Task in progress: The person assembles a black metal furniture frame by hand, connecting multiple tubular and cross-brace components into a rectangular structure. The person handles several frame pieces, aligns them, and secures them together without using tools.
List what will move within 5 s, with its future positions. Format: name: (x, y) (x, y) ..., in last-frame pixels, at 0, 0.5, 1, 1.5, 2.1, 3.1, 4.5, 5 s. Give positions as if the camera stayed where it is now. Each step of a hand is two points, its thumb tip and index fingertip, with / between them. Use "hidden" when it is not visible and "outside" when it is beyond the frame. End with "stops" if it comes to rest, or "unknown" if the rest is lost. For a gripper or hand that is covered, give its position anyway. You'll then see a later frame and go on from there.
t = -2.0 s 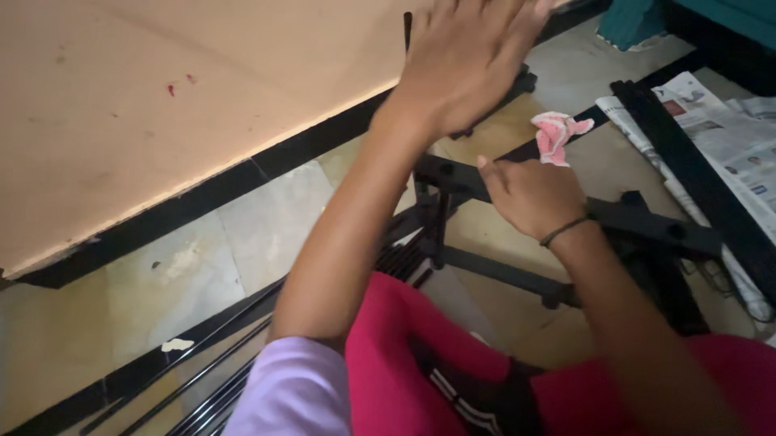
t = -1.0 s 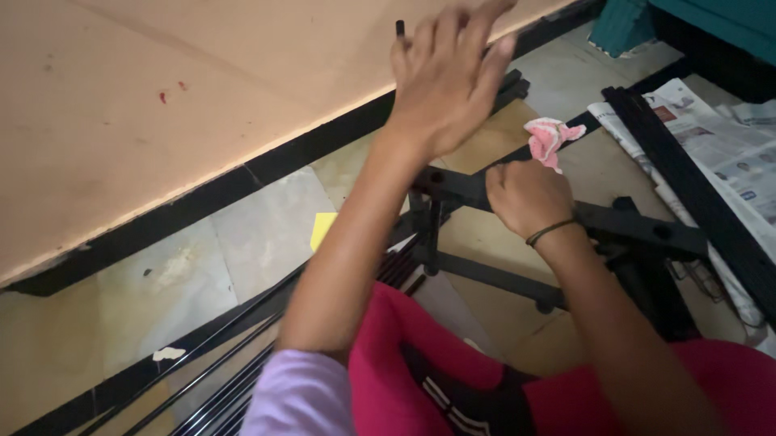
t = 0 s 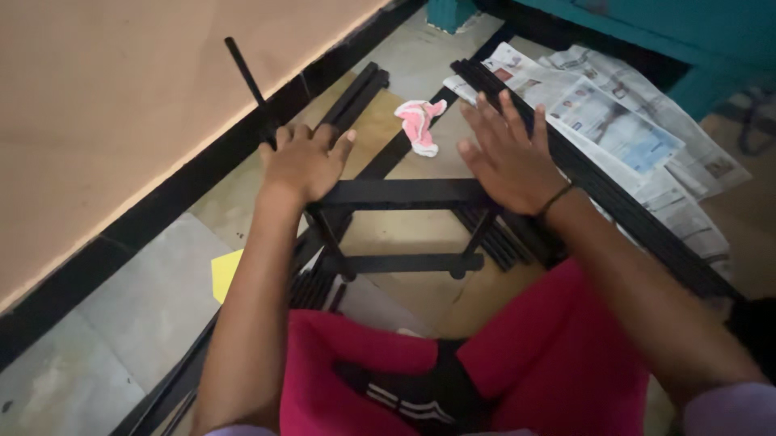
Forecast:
black rectangular frame section: (412, 194) (410, 188) (409, 189) (409, 205) (409, 194) (397, 189) (409, 186) (393, 188)
left hand: (352, 137)/(334, 133) (352, 133)/(334, 129) (352, 133)/(336, 129) (347, 97)/(327, 81) (374, 142)/(357, 145) (404, 139)/(397, 116) (368, 171)/(355, 164) (507, 152)/(485, 170)
right hand: (462, 147)/(466, 103) (468, 125)/(479, 79) (478, 134)/(479, 100) (472, 113)/(474, 77) (441, 117)/(447, 76) (425, 145)/(430, 119) (476, 207)/(483, 193) (468, 222)/(461, 221)

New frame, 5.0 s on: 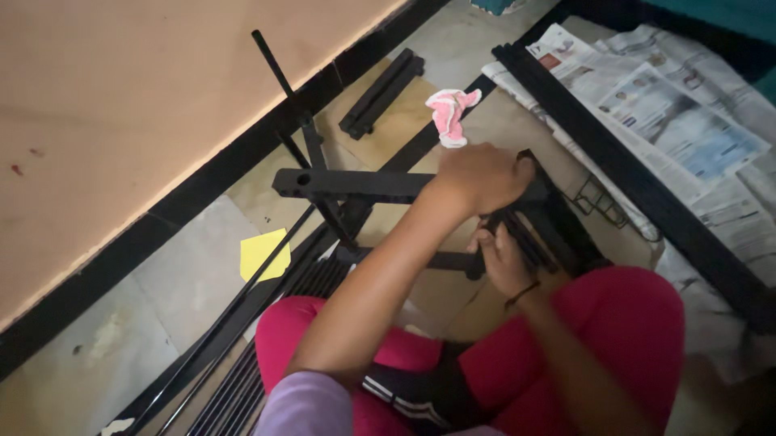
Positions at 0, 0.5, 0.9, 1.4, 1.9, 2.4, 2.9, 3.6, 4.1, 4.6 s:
black rectangular frame section: (406, 188) (390, 203) (404, 189) (444, 187) (439, 192) (435, 194) (423, 188) (450, 62) (447, 16) (438, 18)
left hand: (527, 162)/(503, 177) (538, 167)/(509, 192) (530, 164)/(507, 180) (357, 160)/(341, 175) (363, 163)/(345, 196) (363, 167)/(346, 198) (337, 151)/(330, 136) (370, 249)/(362, 234) (378, 250)/(370, 234) (382, 244)/(378, 241)
right hand: (484, 228)/(477, 226) (479, 238)/(481, 216) (479, 234)/(479, 222) (560, 192)/(540, 181) (450, 156)/(488, 185) (454, 160)/(483, 180) (451, 221)/(485, 205) (450, 108)/(480, 114) (440, 56)/(472, 49) (434, 58)/(470, 18)

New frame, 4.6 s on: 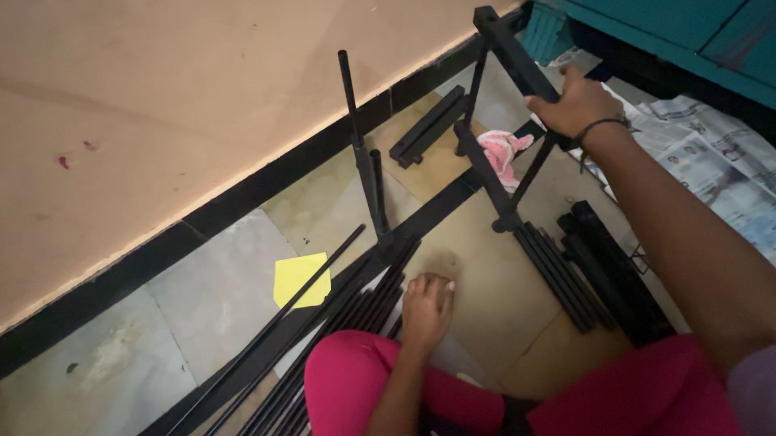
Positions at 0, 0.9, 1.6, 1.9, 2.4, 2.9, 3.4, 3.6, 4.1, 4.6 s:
black rectangular frame section: (521, 69) (527, 90) stops
black base bar with two upright rods: (371, 191) (371, 191) (372, 195) (372, 187) (342, 190) (409, 278) (481, 299) (497, 300) stops
left hand: (451, 286)/(445, 282) (425, 275)/(396, 249) (385, 225)/(369, 219) (388, 217)/(377, 214) (332, 224)/(324, 219) (358, 302)/(359, 294) (426, 295)/(426, 288) (436, 297)/(434, 286) (444, 291)/(429, 269) (442, 291)/(425, 274)
right hand: (529, 108)/(567, 75) (530, 307)/(523, 286) (509, 316)/(504, 306) (509, 316)/(505, 307) (511, 311)/(505, 304) (538, 295)/(554, 257) (551, 306)/(555, 292) (563, 306)/(571, 289) (605, 283)/(613, 268) (617, 280)/(635, 268)

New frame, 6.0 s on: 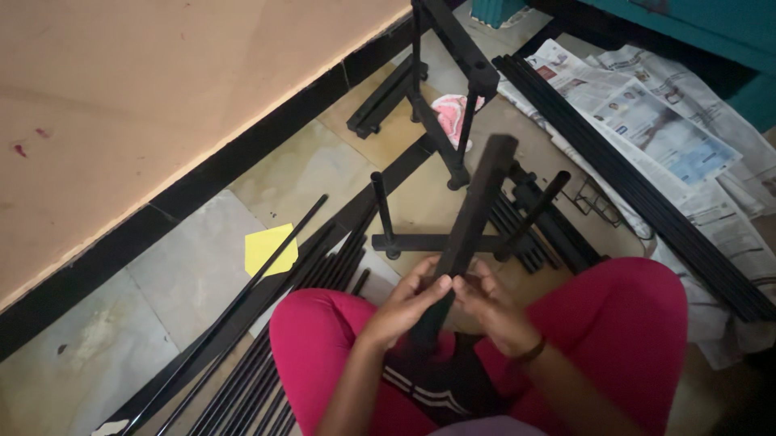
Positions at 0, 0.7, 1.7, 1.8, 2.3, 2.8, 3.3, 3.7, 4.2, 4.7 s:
black plastic crossbar with holes: (463, 242) (421, 246) (428, 237) (438, 234) (437, 244) (428, 248) (440, 250) (440, 265) (432, 278) (414, 230)
left hand: (445, 276)/(452, 261) (412, 278)/(411, 256) (420, 275)/(406, 249) (424, 278)/(404, 247) (423, 280)/(403, 247) (412, 276)/(397, 249) (425, 285)/(409, 257) (419, 279)/(433, 274) (418, 283)/(431, 286) (407, 261)/(390, 219)
right hand: (461, 284)/(455, 263) (546, 231)/(562, 214) (490, 256)/(494, 250) (489, 257)/(493, 251) (490, 256)/(501, 234) (512, 275)/(533, 246) (458, 282)/(466, 249) (458, 275)/(457, 247) (453, 273)/(447, 259) (513, 250)/(512, 237)

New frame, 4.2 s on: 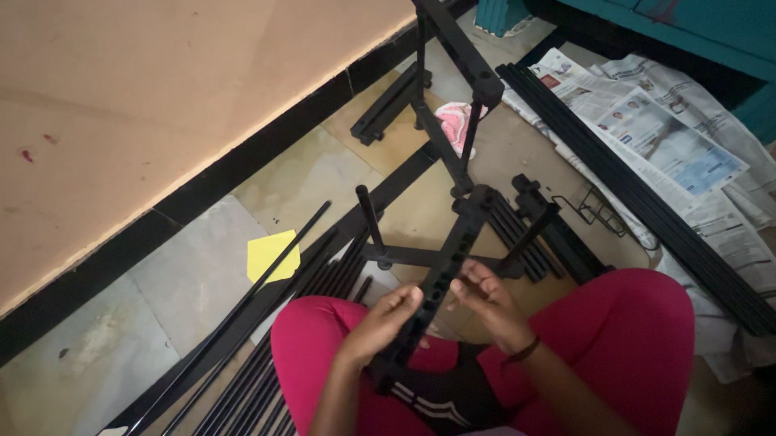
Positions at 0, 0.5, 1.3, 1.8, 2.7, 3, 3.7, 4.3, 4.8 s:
black base bar with two upright rods: (432, 259) (432, 259) (446, 267) (442, 266) (447, 265) (448, 266) (445, 268) (445, 268) hidden
black plastic crossbar with holes: (434, 288) (414, 240) (449, 189) (448, 197) (466, 186) (453, 213) (457, 208) (421, 212) (408, 248)
left hand: (420, 293)/(433, 295) (409, 271)/(392, 228) (438, 215)/(451, 170) (439, 221)/(454, 183) (449, 218)/(443, 183) (445, 231)/(436, 207) (454, 233)/(447, 209) (429, 232)/(430, 222) (466, 272)/(455, 231)
right hand: (455, 282)/(448, 268) (515, 260)/(515, 247) (507, 253)/(508, 236) (503, 252)/(504, 238) (506, 252)/(505, 235) (504, 252)/(504, 236) (510, 279)/(538, 254) (481, 288)/(486, 258) (493, 275)/(489, 234)

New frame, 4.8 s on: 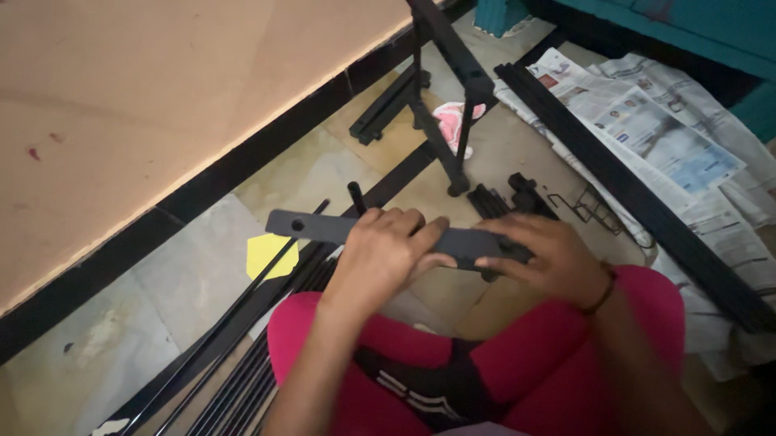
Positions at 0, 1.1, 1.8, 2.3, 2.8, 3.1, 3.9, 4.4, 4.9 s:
black plastic crossbar with holes: (400, 237) (442, 183) (447, 183) (449, 182) (446, 180) (452, 182) (445, 185) stops
left hand: (456, 261)/(445, 221) (491, 204)/(492, 169) (496, 204)/(496, 169) (492, 203)/(496, 167) (488, 213)/(480, 159) (370, 161)/(360, 130) (373, 208)/(337, 161) stops
right hand: (484, 265)/(481, 224) (509, 243)/(507, 228) (507, 239)/(505, 224) (522, 233)/(549, 202) (514, 204)/(533, 177) (516, 209)/(536, 180) (518, 208)/(539, 180) (516, 207)/(537, 179) (528, 195)/(538, 169)

